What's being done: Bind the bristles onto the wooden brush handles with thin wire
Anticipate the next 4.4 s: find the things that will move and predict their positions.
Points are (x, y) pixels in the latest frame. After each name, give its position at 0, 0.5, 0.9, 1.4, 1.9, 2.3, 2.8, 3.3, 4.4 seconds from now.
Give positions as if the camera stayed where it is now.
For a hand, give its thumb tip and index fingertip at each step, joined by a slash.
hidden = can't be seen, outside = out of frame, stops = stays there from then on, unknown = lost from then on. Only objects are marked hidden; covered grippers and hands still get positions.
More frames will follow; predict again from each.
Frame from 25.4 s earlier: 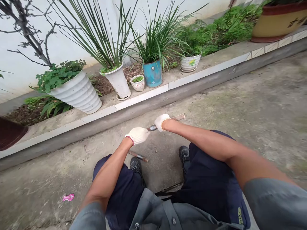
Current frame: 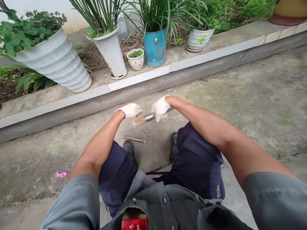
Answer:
thick wooden handle with wire coil: (155, 114) (151, 96) (155, 115) (151, 98) (160, 105) (152, 111) (152, 98) (159, 112) (160, 103)
thin metal wire: (144, 114) (145, 104) (144, 112) (143, 106) (148, 112) (146, 110) (144, 107) (147, 115) (146, 110)
left hand: (142, 112)/(139, 117) (147, 115)/(144, 121) (142, 109)/(139, 114) (144, 115)/(141, 120) (146, 116)/(141, 120) (140, 112)/(137, 116) (145, 117)/(142, 122) (145, 116)/(141, 121) unknown
right hand: (157, 123)/(160, 119) (149, 103)/(151, 101) (157, 124)/(161, 119) (148, 108)/(151, 104) (157, 111)/(156, 108) (152, 120)/(155, 116) (151, 106)/(153, 104) (158, 121)/(160, 117) (159, 111)/(158, 107)

